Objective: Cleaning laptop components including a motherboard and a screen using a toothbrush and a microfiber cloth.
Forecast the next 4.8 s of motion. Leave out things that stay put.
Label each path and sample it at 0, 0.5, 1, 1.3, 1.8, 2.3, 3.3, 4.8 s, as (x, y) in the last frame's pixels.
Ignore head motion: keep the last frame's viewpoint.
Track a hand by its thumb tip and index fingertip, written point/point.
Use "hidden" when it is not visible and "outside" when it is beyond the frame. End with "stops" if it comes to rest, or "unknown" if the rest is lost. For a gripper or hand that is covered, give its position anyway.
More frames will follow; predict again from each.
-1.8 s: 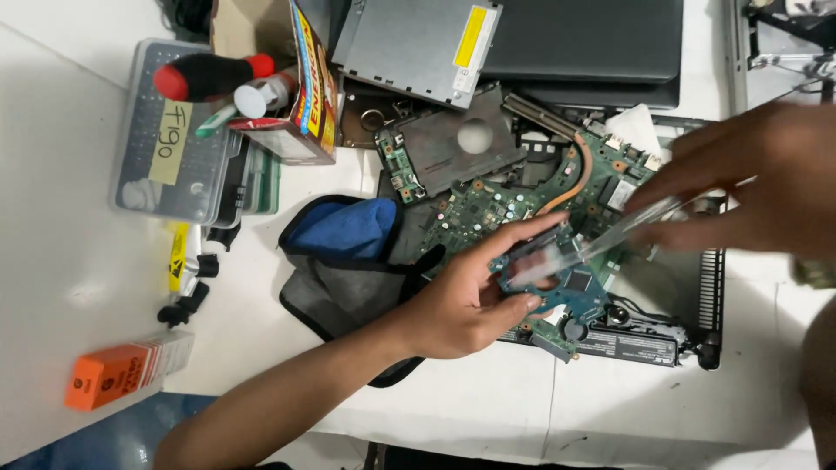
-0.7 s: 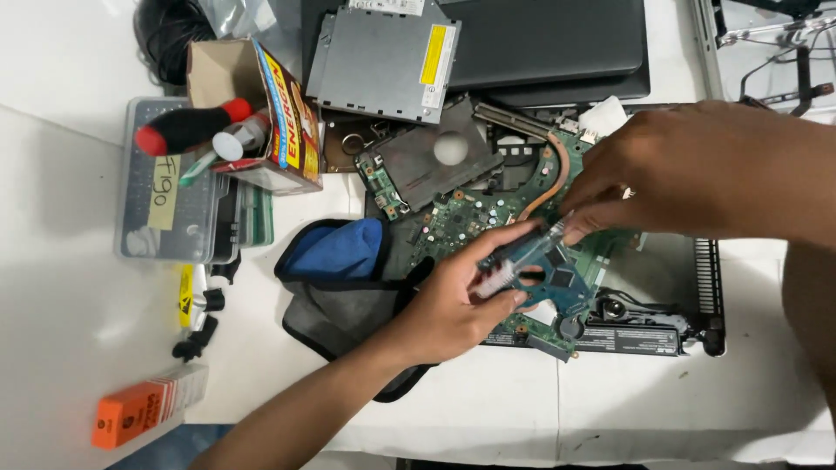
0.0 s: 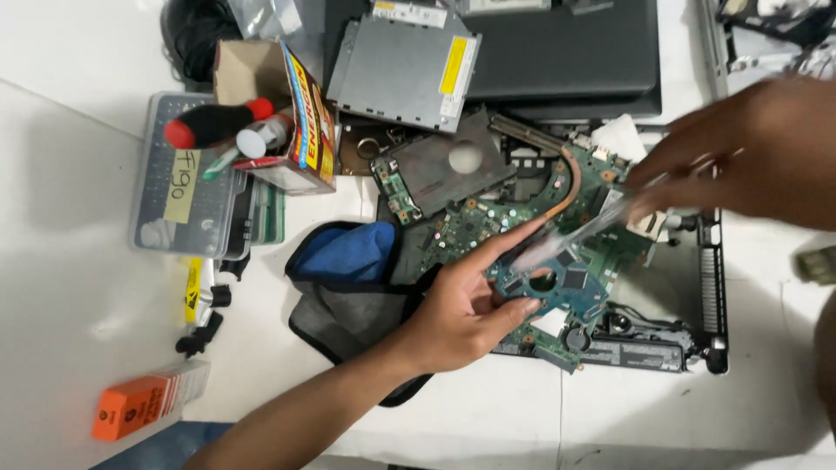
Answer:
clear toothbrush with orange handle end: (624, 206) (591, 242) (621, 214) (634, 196) (729, 121) (663, 173) (610, 261) (587, 369)
small blue circuit board: (554, 279) (550, 281) (545, 276) (542, 272) (538, 269) (527, 292) (544, 292) hidden
left hand: (534, 307)/(543, 221) (531, 308)/(543, 227) (529, 307)/(535, 220) (529, 305)/(533, 217) (517, 288)/(528, 231) (511, 274)/(517, 251) (522, 296)/(534, 264) (536, 374)/(567, 289)
right hand: (627, 225)/(613, 206) (616, 239)/(594, 221) (635, 222)/(613, 200) (645, 199)/(628, 178) (781, 149)/(760, 131) (686, 184)/(706, 170) (604, 309)/(607, 235) (586, 337)/(544, 343)

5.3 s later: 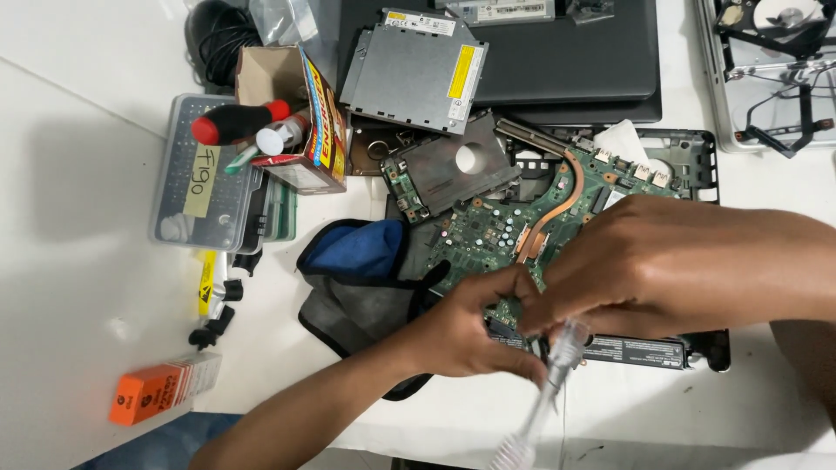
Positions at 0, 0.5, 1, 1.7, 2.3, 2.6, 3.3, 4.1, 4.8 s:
clear toothbrush with orange handle end: (562, 359) (610, 221) (624, 208) (610, 210) (623, 211) (606, 219) (618, 214) (593, 229) (583, 229)
small blue circuit board: (509, 326) (518, 284) (510, 266) (516, 264) (518, 267) (522, 268) (519, 269) (528, 274) (527, 276)
left hand: (543, 374)/(531, 323) (514, 271)/(503, 244) (500, 251)/(510, 226) (508, 261)/(515, 220) (514, 267)/(519, 222) (516, 267)/(521, 226) (515, 267)/(521, 226) (521, 272)/(530, 236) (518, 276)/(522, 234)
right hand: (564, 343)/(520, 336) (631, 240)/(608, 220) (645, 225)/(627, 202) (624, 227)/(614, 199) (645, 232)/(629, 198) (625, 235)/(610, 211) (639, 230)/(626, 204) (617, 245)/(603, 214) (610, 247)/(591, 223)

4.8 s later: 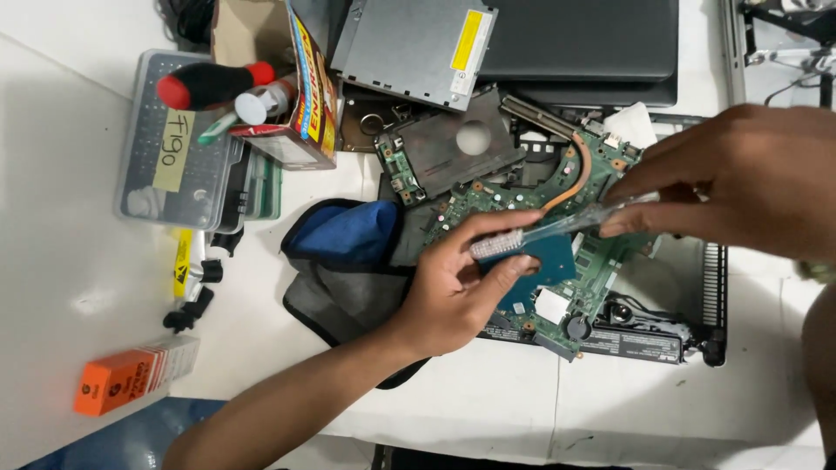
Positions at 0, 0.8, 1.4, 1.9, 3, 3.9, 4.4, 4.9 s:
clear toothbrush with orange handle end: (594, 215) (624, 195) (603, 201) (634, 193) (636, 206) (597, 230) (630, 220) (614, 226)
left hand: (526, 264)/(532, 219) (521, 265)/(524, 214) (515, 257)/(515, 208) (526, 262)/(528, 214) (523, 266)/(529, 223) (525, 275)/(533, 233) (529, 274)/(542, 230) (534, 281)/(547, 236)
right hand: (624, 236)/(604, 209) (648, 224)/(640, 189) (624, 226)/(620, 191) (645, 221)/(641, 186) (657, 232)/(631, 193) (625, 250)/(603, 220) (654, 240)/(628, 205) (636, 244)/(615, 216)

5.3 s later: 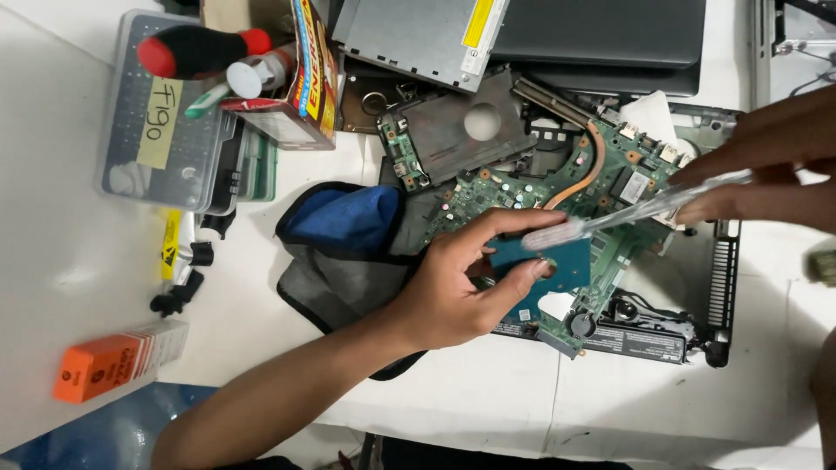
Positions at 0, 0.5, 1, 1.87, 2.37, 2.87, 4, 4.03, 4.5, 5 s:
clear toothbrush with orange handle end: (656, 205) (609, 224) (621, 198) (639, 220) (668, 139) (659, 194) (660, 184) (660, 178) (698, 169) hidden
small blue circuit board: (547, 266) (545, 271) (538, 243) (539, 235) (534, 259) (517, 227) (529, 202) (533, 204) (558, 203) (478, 205)
left hand: (539, 267)/(558, 222) (548, 285)/(556, 217) (549, 301)/(536, 185) (541, 281)/(540, 196) (504, 264)/(529, 268) (475, 274)/(516, 248) (527, 265)/(509, 156) (529, 267)/(510, 155) (530, 267)/(535, 178) (449, 195)/(443, 177)
right hand: (685, 230)/(653, 189) (639, 236)/(614, 208) (661, 206)/(628, 181) (677, 222)/(636, 204) (735, 168)/(697, 156) (685, 203)/(681, 181) (692, 189)/(664, 144) (695, 187)/(669, 141) (744, 168)/(718, 118) unknown

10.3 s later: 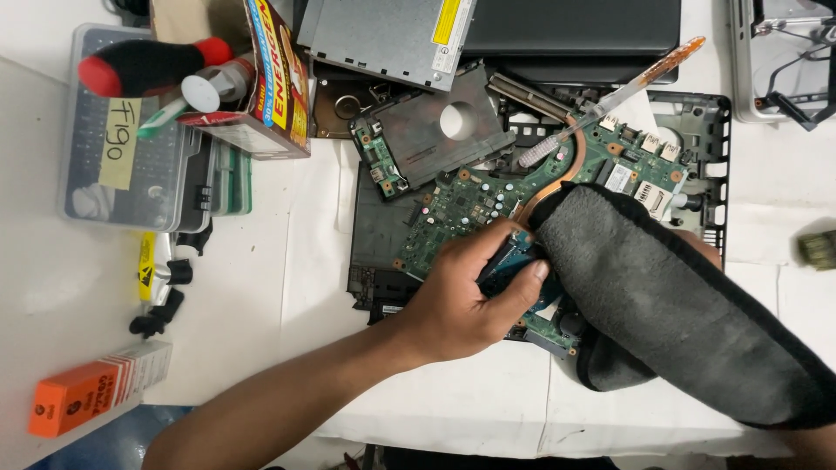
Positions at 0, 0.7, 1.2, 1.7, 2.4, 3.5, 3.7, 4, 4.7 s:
left hand: (540, 257)/(541, 263) (550, 277)/(546, 270) (549, 278)/(545, 268) (550, 279)/(542, 271) (552, 283)/(550, 270) (551, 273)/(542, 272) (552, 281)/(550, 266) (550, 274)/(550, 266) (552, 281)/(550, 268)

